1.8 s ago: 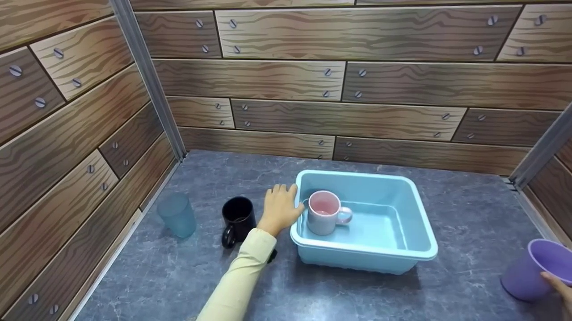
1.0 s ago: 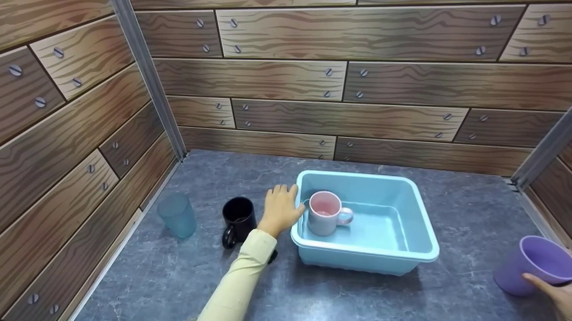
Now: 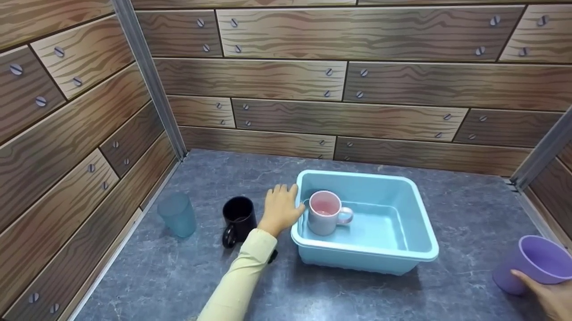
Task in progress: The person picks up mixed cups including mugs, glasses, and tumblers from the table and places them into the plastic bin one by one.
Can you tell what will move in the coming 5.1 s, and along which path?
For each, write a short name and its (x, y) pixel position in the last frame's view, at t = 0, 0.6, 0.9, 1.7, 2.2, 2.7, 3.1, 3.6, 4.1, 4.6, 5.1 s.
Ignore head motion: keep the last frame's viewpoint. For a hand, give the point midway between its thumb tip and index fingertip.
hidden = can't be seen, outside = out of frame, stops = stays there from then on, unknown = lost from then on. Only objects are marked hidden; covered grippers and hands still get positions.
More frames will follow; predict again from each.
purple plastic tumbler: (531, 266) (530, 263) (531, 264) (530, 264) (525, 261) (525, 258) (525, 250) (527, 242) (526, 234) (523, 227) (518, 224)
right hand: (534, 260) (536, 258) (536, 258) (526, 261) (516, 262) (516, 258) (516, 250) (519, 240) (518, 232) (516, 226) (511, 222)

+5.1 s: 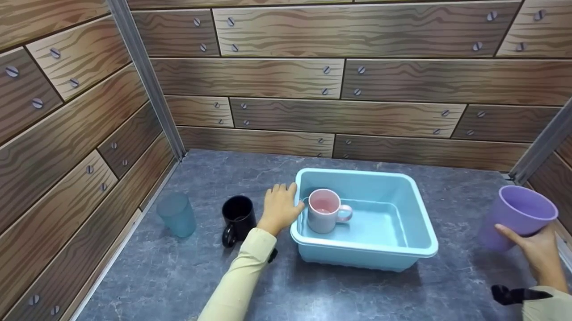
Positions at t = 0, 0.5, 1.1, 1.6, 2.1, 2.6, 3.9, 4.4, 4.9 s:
purple plastic tumbler: (517, 218) (514, 216) (512, 214) (508, 210) (503, 203) (497, 197) (477, 186) (470, 183) (461, 180)
right hand: (510, 217) (511, 215) (510, 212) (506, 207) (500, 203) (495, 199) (477, 187) (472, 183) (463, 180)

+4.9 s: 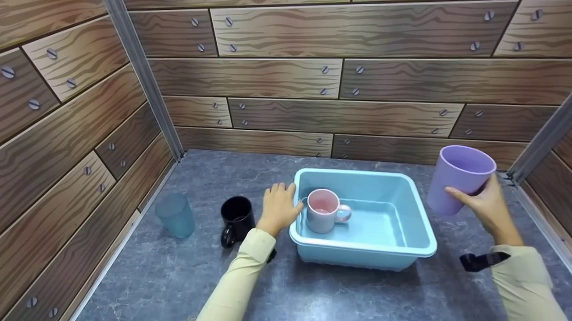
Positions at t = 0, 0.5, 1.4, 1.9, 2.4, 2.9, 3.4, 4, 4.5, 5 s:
purple plastic tumbler: (459, 179) (452, 173) (425, 165) (410, 164) (394, 164) (386, 168) (382, 168) (375, 177) (371, 182) (369, 188)
right hand: (461, 179) (453, 173) (429, 164) (414, 163) (399, 162) (392, 165) (390, 164) (384, 173) (379, 178) (378, 183)

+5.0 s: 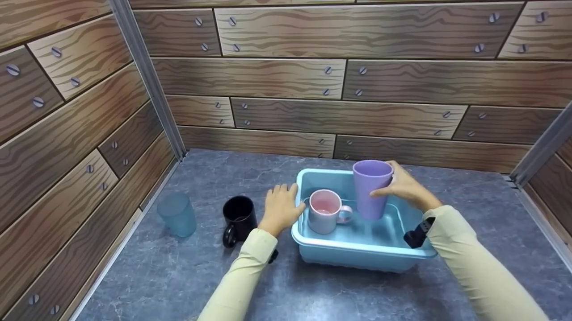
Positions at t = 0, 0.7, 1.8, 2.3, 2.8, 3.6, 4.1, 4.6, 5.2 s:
purple plastic tumbler: (372, 189) (369, 194) (368, 198) (371, 203) stops
right hand: (380, 184) (378, 190) (377, 190) (378, 194) (380, 195) (380, 197) (376, 199) (375, 202) (378, 204)

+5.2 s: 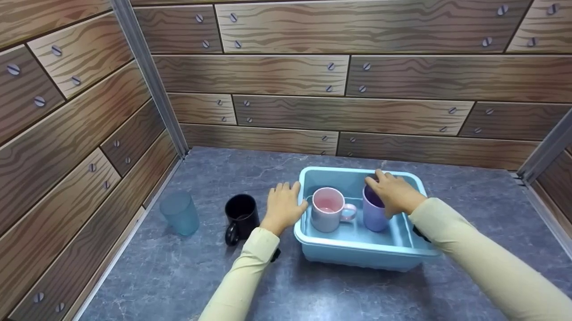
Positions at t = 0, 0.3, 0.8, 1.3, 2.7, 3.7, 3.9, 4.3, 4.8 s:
left hand: (310, 198) (310, 197) (311, 198) (310, 198) (310, 198) (309, 198) (309, 194) (309, 189) (289, 188)
right hand: (381, 202) (382, 201) (380, 202) (383, 195) (428, 208) stops

